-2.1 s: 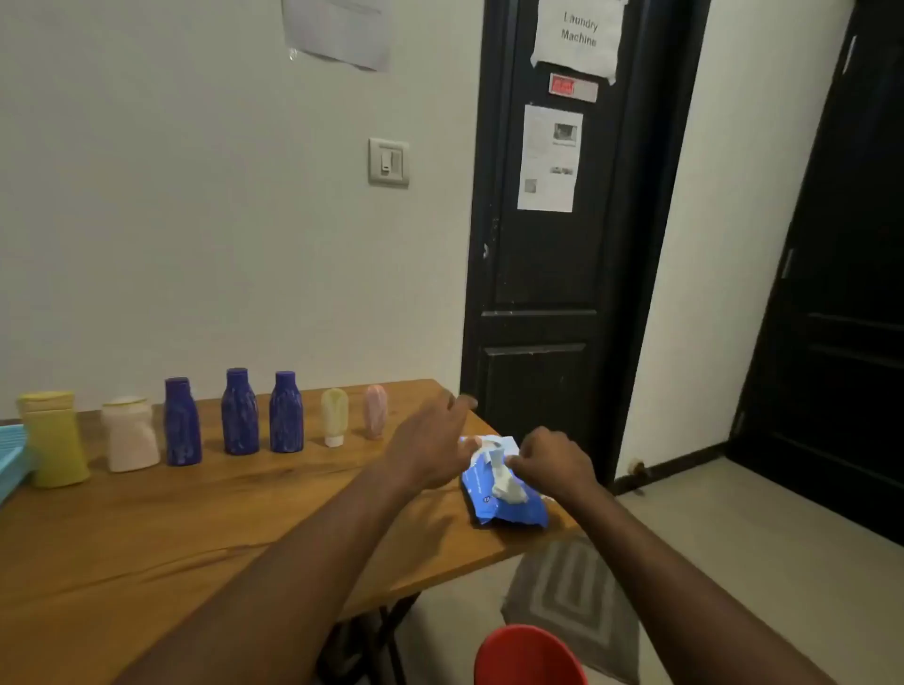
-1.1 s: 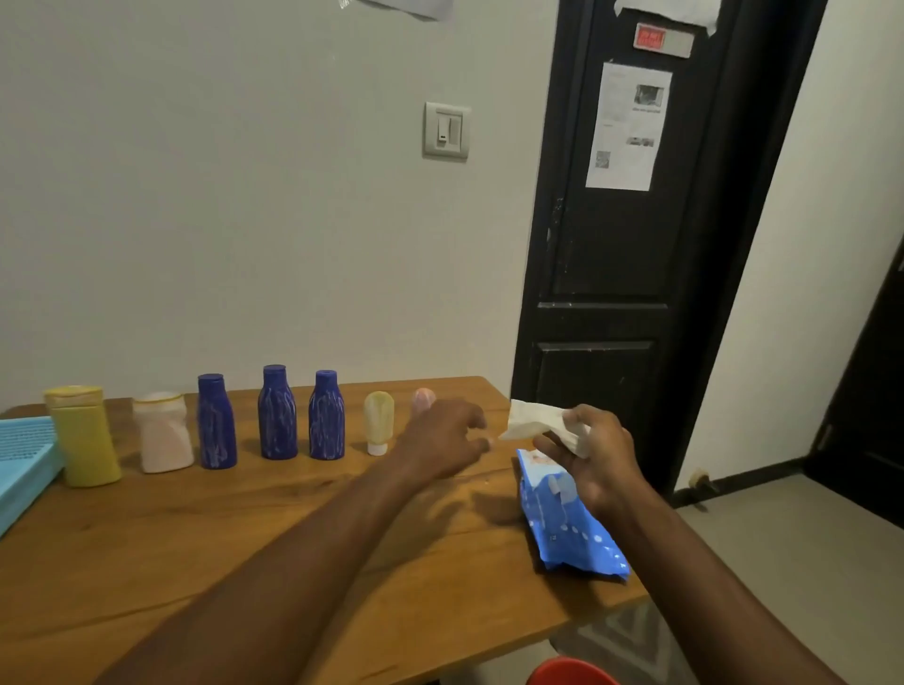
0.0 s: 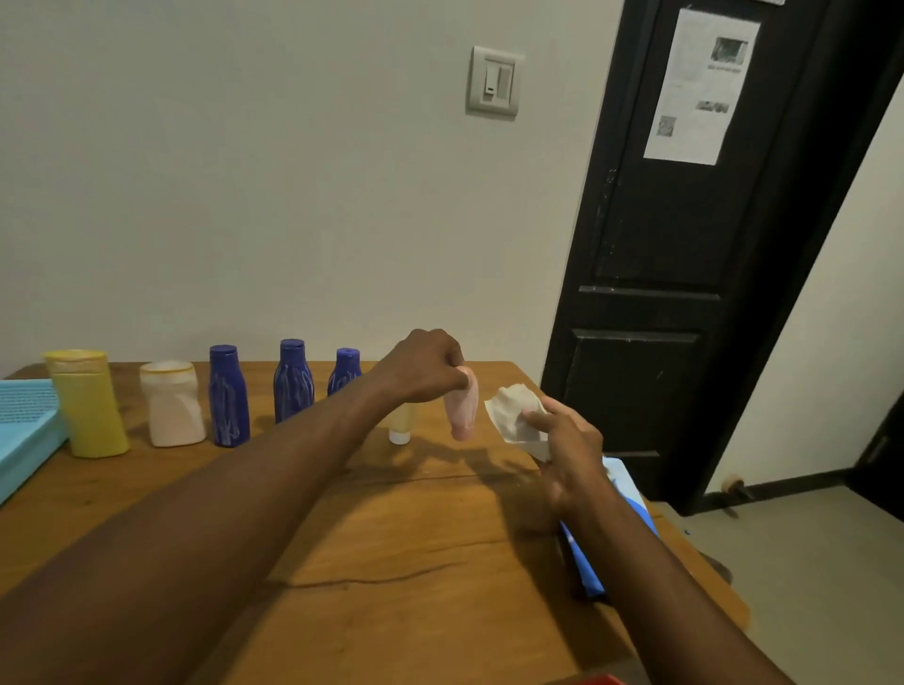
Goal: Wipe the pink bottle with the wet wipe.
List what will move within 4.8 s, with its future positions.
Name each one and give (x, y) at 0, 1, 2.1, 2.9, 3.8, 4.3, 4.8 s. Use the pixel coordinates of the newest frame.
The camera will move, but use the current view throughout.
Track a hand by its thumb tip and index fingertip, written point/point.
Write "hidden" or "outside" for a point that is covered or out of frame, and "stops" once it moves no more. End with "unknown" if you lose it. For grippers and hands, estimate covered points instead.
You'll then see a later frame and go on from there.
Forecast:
white wet wipe: (517, 417) (287, 626) (256, 626) (281, 605) (239, 593) (220, 588) (205, 592)
small pink bottle: (460, 403) (308, 536) (219, 592) (224, 630) (201, 621) (183, 610) (171, 602)
left hand: (465, 378)/(460, 374) (312, 527)/(329, 505) (237, 642)/(232, 543) (251, 677)/(232, 591) (240, 649)/(224, 592) (239, 646)/(226, 577) (232, 638)/(219, 580)
right hand: (525, 413)/(538, 397) (304, 612)/(310, 562) (267, 607)/(252, 585) (285, 623)/(269, 599) (242, 651)/(220, 626) (228, 660)/(190, 640) (214, 656)/(179, 638)

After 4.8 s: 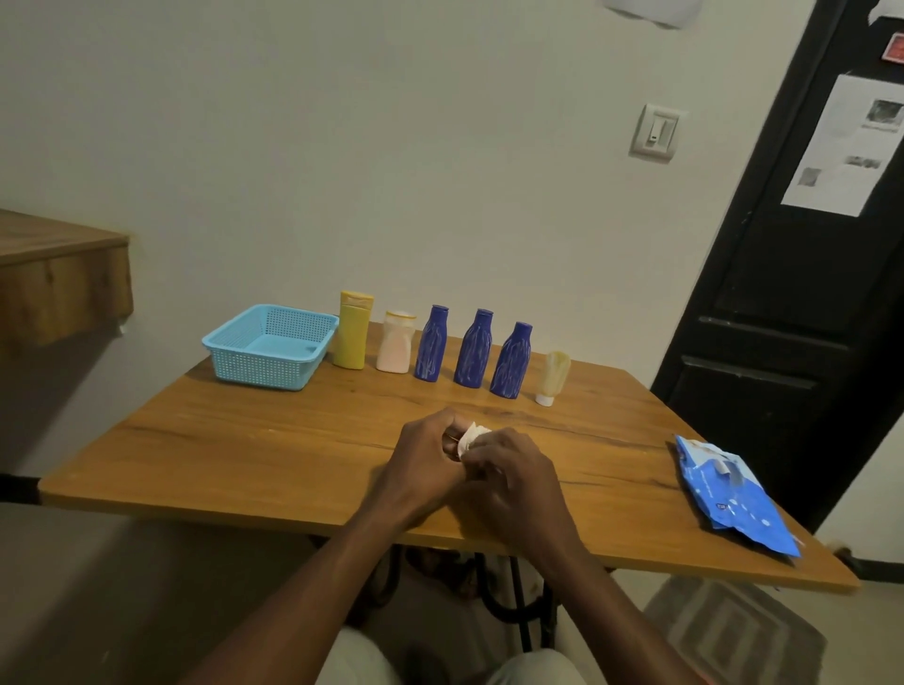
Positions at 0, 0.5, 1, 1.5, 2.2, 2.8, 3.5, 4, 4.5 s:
white wet wipe: (472, 438) (511, 444) (502, 442) (525, 464) (517, 452) (483, 443) (486, 440) (482, 433) (479, 423)
small pink bottle: (456, 436) (486, 454) (483, 454) (490, 444) (487, 444) (475, 448) (467, 431) (476, 454) (472, 455)
left hand: (487, 468)/(482, 431) (497, 477)/(477, 433) (497, 477)/(482, 436) (484, 449)/(480, 404) (475, 445)/(481, 395) (473, 435)/(466, 395) (469, 436)/(461, 405) (468, 440)/(468, 409) (456, 438)/(461, 412)
right hand: (471, 478)/(458, 458) (508, 467)/(509, 445) (500, 469)/(497, 443) (518, 466)/(510, 443) (514, 450)/(500, 432) (477, 452)/(477, 430) (476, 456)/(473, 439) (477, 436)/(470, 419) (490, 435)/(477, 417)

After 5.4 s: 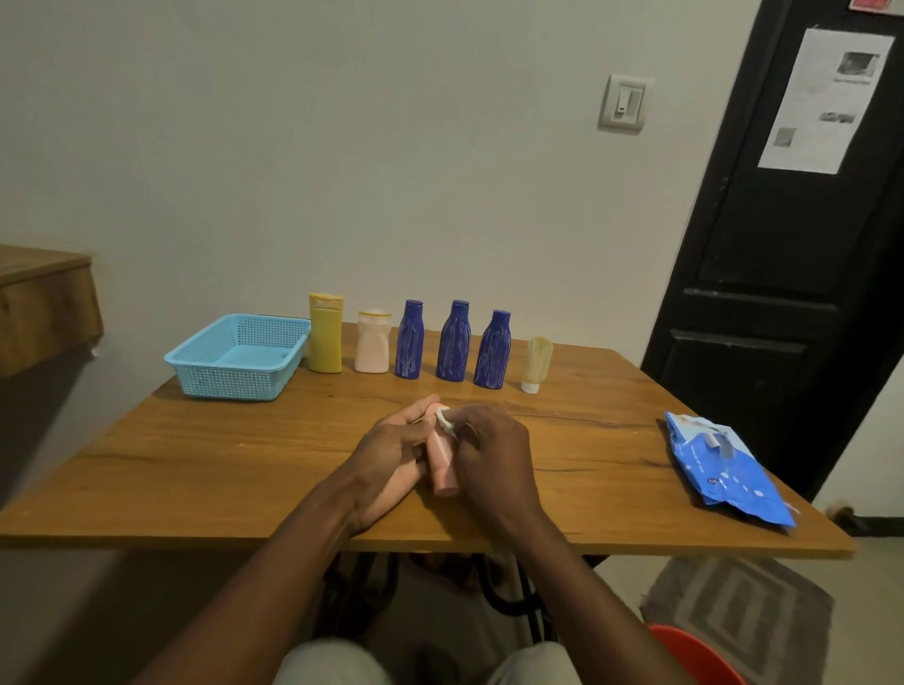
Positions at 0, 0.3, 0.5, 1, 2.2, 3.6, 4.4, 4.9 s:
white wet wipe: (446, 419) (441, 408) (425, 411) (457, 435) (449, 465) (449, 467) (451, 461) (454, 471)
small pink bottle: (441, 452) (443, 455) (443, 459) (435, 438) (431, 440) stops
left hand: (433, 431)/(437, 402) (438, 437)/(439, 402) (440, 443)/(422, 392) (426, 440)/(411, 388) (417, 441)/(420, 400) (408, 439)/(399, 409) stops
right hand: (460, 436)/(441, 412) (451, 415)/(436, 397) (431, 422)/(421, 402) (458, 458)/(451, 433) (456, 500)/(436, 466) (450, 479)/(440, 472) stops

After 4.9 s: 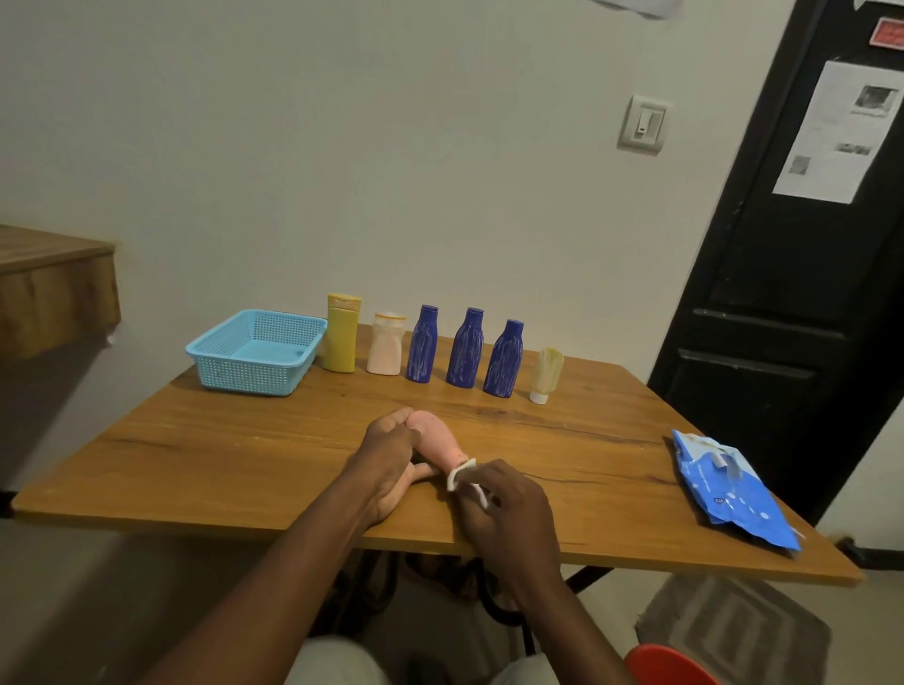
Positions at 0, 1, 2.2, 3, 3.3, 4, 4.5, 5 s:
white wet wipe: (465, 476) (474, 386) (464, 388) (469, 377) (472, 383) (468, 390) (462, 399) (475, 394)
small pink bottle: (436, 442) (437, 392) (446, 391) (452, 389) (451, 392) (446, 386) stops
left hand: (416, 437)/(407, 413) (431, 383)/(423, 356) (449, 384)/(451, 368) (461, 403)/(458, 366) (461, 399)/(459, 365) (464, 399)/(459, 381) (449, 399)/(436, 363) (461, 405)/(443, 359)
right hand: (461, 486)/(451, 475) (470, 372)/(471, 369) (465, 384)/(462, 378) (469, 380)/(468, 375) (464, 379)/(462, 374) (454, 385)/(452, 376) (446, 393)/(437, 385) (468, 382)/(466, 371)

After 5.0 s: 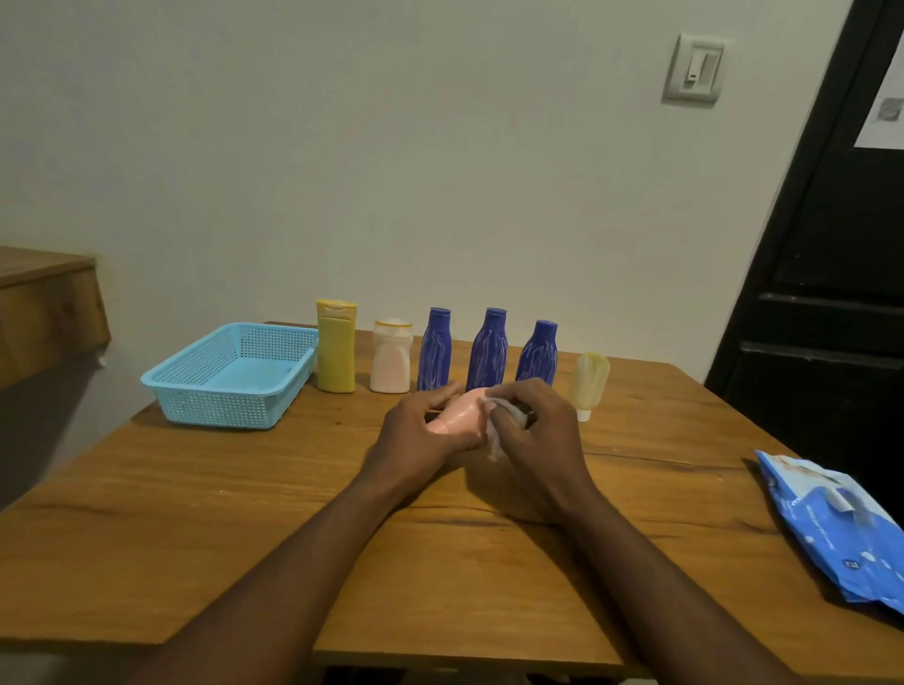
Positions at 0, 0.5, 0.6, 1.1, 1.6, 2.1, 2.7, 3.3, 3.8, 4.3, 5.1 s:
white wet wipe: (500, 421) (508, 412) (486, 419) (486, 418) (509, 412) (516, 413) (504, 413) (495, 414) (497, 406) (511, 408) (511, 400)
left hand: (483, 435)/(458, 376) (483, 438)/(466, 386) (476, 431)/(465, 387) (473, 433)/(470, 389) (480, 437)/(468, 387) (479, 440)/(466, 386) (480, 441)/(468, 390) (473, 429)/(456, 382) (473, 414)/(450, 381) (485, 432)/(465, 381) (469, 404)/(462, 404)
right hand: (490, 405)/(487, 391) (497, 404)/(494, 389) (467, 418)/(461, 402) (465, 418)/(459, 403) (487, 412)/(484, 397) (508, 412)/(503, 395) (490, 414)/(487, 398) (483, 416)/(477, 402) (487, 407)/(479, 392) (515, 392)/(510, 378) (512, 399)/(498, 383)

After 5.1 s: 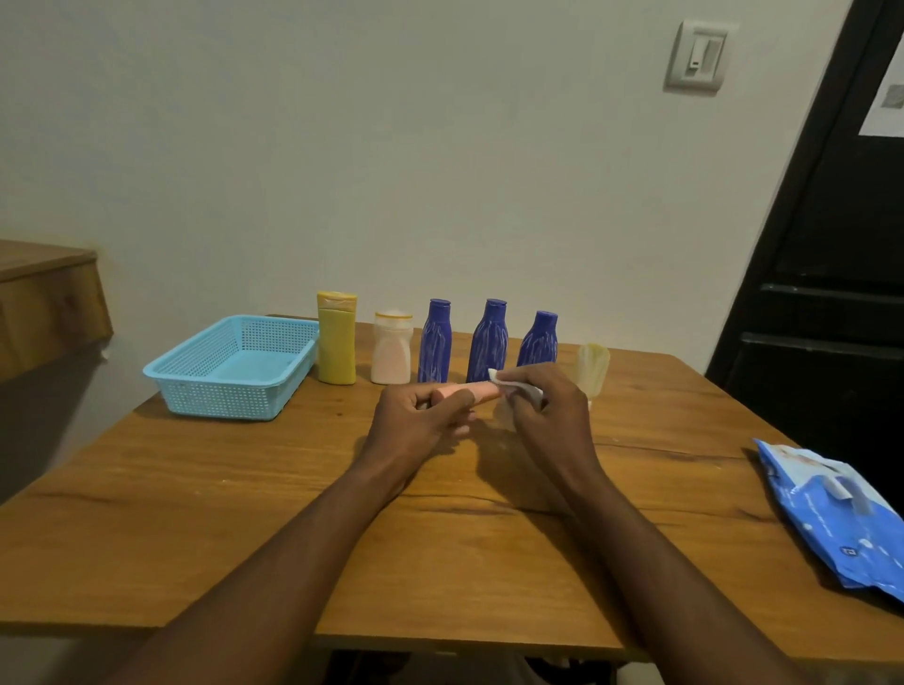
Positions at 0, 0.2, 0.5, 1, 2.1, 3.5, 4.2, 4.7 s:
white wet wipe: (511, 390) (500, 385) (511, 387) (507, 403) (473, 415) (482, 421) (491, 407) (477, 436)
small pink bottle: (469, 391) (467, 391) (476, 390) (479, 380) (436, 370) (441, 365) (440, 368) (457, 370)
left hand: (469, 394)/(463, 394) (462, 381)/(463, 390) (461, 377)/(463, 389) (461, 375)/(466, 387) (452, 371)/(457, 387) (466, 386)/(435, 359) (470, 388)/(433, 362) (463, 399)/(446, 368)
right hand: (513, 389)/(499, 373) (496, 390)/(485, 371) (520, 379)/(510, 362) (516, 384)/(510, 365) (474, 402)/(469, 383) (475, 417)/(465, 403) (491, 397)/(490, 386) (473, 423)/(474, 404)

